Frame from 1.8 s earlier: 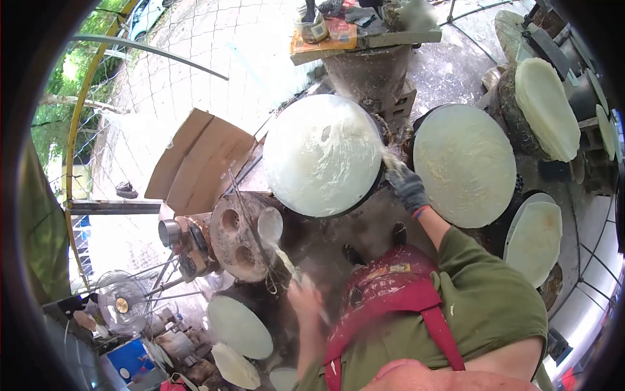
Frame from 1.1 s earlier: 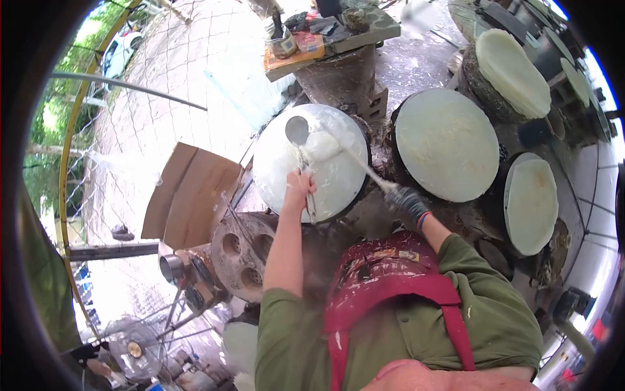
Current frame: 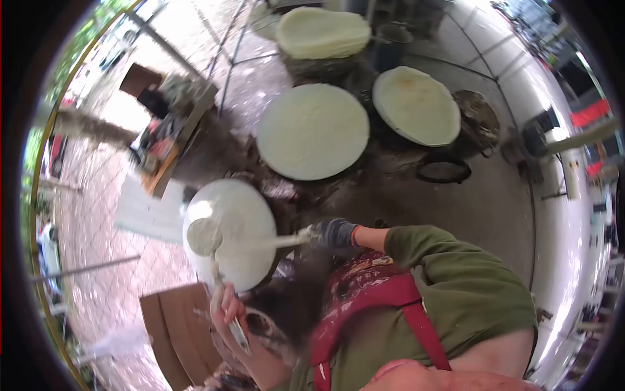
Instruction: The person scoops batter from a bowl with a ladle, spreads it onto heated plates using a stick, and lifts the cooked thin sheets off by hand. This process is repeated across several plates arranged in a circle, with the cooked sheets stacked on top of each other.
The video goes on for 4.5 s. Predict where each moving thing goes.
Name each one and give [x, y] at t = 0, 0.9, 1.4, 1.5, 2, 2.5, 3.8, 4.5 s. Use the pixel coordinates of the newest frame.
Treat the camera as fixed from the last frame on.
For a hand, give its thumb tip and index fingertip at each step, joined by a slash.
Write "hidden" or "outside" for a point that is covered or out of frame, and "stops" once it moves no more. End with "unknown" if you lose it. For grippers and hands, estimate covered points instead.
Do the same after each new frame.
metal ladle: [215, 269] [361, 125] [318, 97] [309, 89] [321, 68] [426, 50] [406, 93] [412, 107]
flat wooden spreading stick: [269, 243] [393, 38] outside outside [356, 1] [406, 19] [429, 101] [426, 93]
thin round cooked sheet: [417, 106] [447, 94] [343, 4] [319, 3] [320, 34] stops
left hand: [217, 293]/[225, 288] [362, 152]/[378, 141] [318, 113]/[329, 108] [312, 105]/[321, 101] [327, 80]/[337, 77] [435, 63]/[441, 68] [418, 114]/[414, 116] [428, 125]/[428, 129]
right hand: [315, 240]/[314, 232] [431, 47]/[425, 44] outside outside [359, 24]/[362, 22] [428, 51]/[427, 46] [443, 119]/[442, 119] [451, 106]/[446, 106]

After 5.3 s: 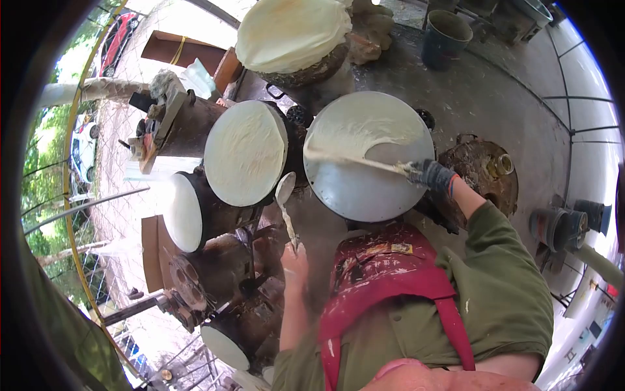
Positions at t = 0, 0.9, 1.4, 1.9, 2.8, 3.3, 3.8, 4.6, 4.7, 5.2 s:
metal ladle: [288, 220] [314, 224] [265, 239] [261, 269] [313, 269] [320, 270] [350, 223] [343, 250] [329, 261] [226, 298]
flat wooden spreading stick: [361, 161] [368, 184] [334, 220] [364, 217] [415, 198] [410, 181] [419, 188] [410, 221] [420, 191] [322, 212]
left hand: [300, 245]/[298, 246] [314, 250]/[310, 250] [280, 272]/[282, 269] [276, 290]/[278, 288] [331, 292]/[333, 290] [337, 290]/[339, 289] [360, 241]/[361, 244] [334, 267]/[339, 266] [325, 287]/[336, 289] [229, 311]/[235, 311]
right hand: [408, 174]/[406, 170] [421, 192]/[420, 188] [334, 231]/[330, 232] [367, 235]/[374, 230] [432, 224]/[436, 210] [425, 211]/[428, 201] [439, 219]/[435, 215] [421, 236]/[417, 242] [430, 228]/[427, 229] [362, 253]/[367, 242]

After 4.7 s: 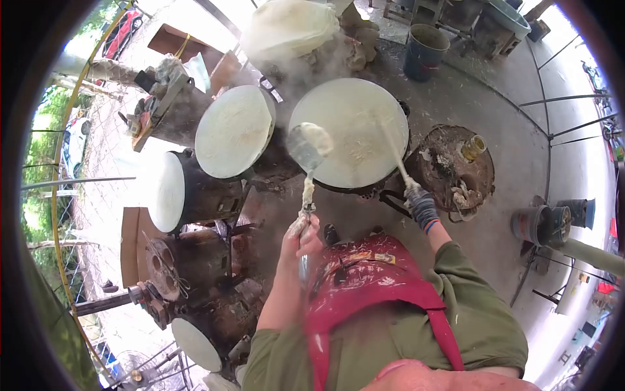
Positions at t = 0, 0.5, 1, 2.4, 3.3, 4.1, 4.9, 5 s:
metal ladle: [309, 191] [199, 250] [164, 255] [154, 268] [177, 280] outside [372, 387] [367, 384]
flat wooden spreading stick: [395, 152] [303, 172] [259, 121] [166, 37] [245, 48] outside outside outside
thin round cooked sheet: [234, 131] [234, 131] [234, 131] [199, 100] [269, 27] hidden hidden hidden
left hand: [303, 221]/[315, 222] [200, 266]/[206, 264] [167, 268]/[169, 264] [158, 282]/[160, 277] [184, 291]/[180, 285] outside [382, 387]/[386, 386] [376, 384]/[378, 382]
right hand: [407, 186]/[405, 189] [342, 210]/[347, 199] [277, 140]/[284, 128] [191, 51]/[195, 39] [260, 41]/[259, 39] [318, 388]/[320, 385] outside outside

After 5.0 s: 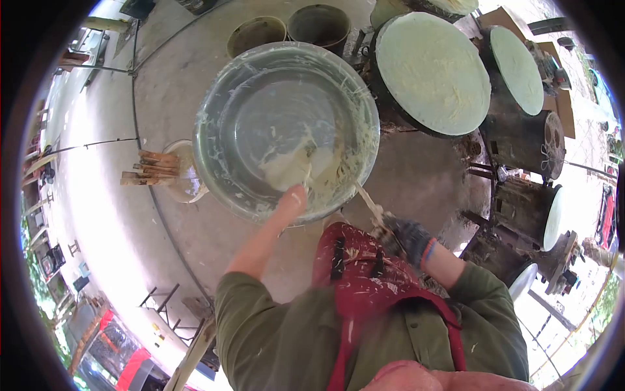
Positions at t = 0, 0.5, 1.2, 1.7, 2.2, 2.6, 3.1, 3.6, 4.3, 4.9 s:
metal ladle: [308, 179] [319, 205] [336, 283] [537, 243] [535, 330] [522, 319] [550, 293] [552, 287] [548, 271] [548, 270]
flat wooden spreading stick: [365, 196] [352, 229] [507, 285] [524, 270] [483, 333] [511, 324] [512, 316] [519, 304] [522, 299] [523, 302]
left hand: [302, 196]/[299, 197] [317, 213]/[321, 221] [319, 294]/[341, 290] [526, 251]/[517, 264] [538, 323]/[534, 331] [521, 319]/[518, 319] [546, 294]/[546, 291] [550, 287]/[549, 284] [545, 273]/[545, 271] [546, 272]/[544, 270]
right hand: [386, 215]/[383, 225] [368, 251]/[366, 260] [474, 340]/[475, 316] [492, 303]/[497, 293] [467, 337]/[466, 335] [501, 324]/[499, 325] [506, 316]/[503, 315] [512, 308]/[510, 307] [510, 308]/[509, 307] [512, 316]/[511, 315]

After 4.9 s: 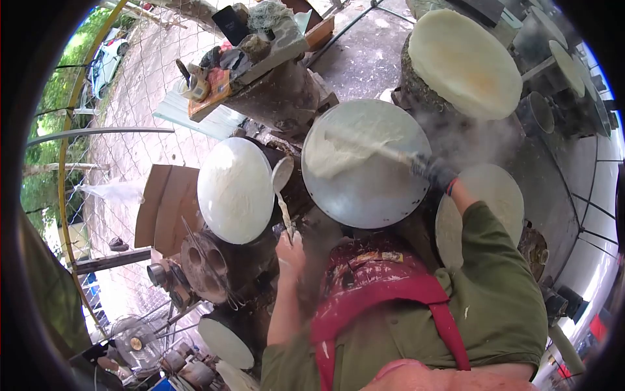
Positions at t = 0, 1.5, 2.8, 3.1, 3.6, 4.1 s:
metal ladle: [285, 210] [249, 258] [311, 258] [314, 260] [363, 176] [358, 195]
flat wooden spreading stick: [371, 149] [364, 200] [406, 144] [358, 152] [421, 189] [410, 210]
left hand: [296, 234]/[296, 237] [257, 279]/[259, 280] [323, 283]/[324, 283] [325, 285]/[327, 285] [368, 184]/[368, 191] [363, 200]/[364, 204]
right hand: [413, 169]/[412, 162] [354, 226]/[359, 224] [425, 180]/[429, 177] [401, 195]/[408, 181] [431, 221]/[426, 221] [412, 245]/[408, 238]

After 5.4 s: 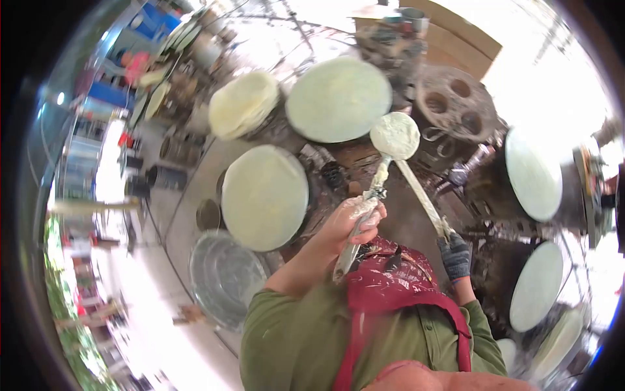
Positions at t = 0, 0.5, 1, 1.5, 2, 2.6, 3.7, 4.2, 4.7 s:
metal ladle: [378, 181] [233, 254] [195, 292] [190, 279] [189, 281] [194, 289] [190, 275] [188, 278] [183, 299]
flat wooden spreading stick: [420, 194] [324, 168] [398, 110] [350, 64] [308, 56] [267, 65] [180, 121] [214, 148] [246, 140]
thin round cooked sheet: [339, 100] [339, 100] [339, 100] [339, 100] [336, 99] [310, 90] [193, 79] [216, 108] [211, 120]
left hand: [372, 202]/[381, 216] [235, 280]/[242, 271] [198, 308]/[199, 298] [188, 293]/[189, 296] [183, 293]/[185, 297] [191, 300]/[193, 306] [192, 289]/[192, 286] [191, 290]/[191, 290] [186, 302]/[189, 296]
right hand: [442, 238]/[445, 232] [369, 190]/[371, 181] [424, 155]/[431, 144] [381, 89]/[387, 84] [342, 59]/[337, 49] [321, 58]/[318, 48] [197, 94]/[197, 88] [234, 116]/[229, 117] [283, 146]/[289, 135]

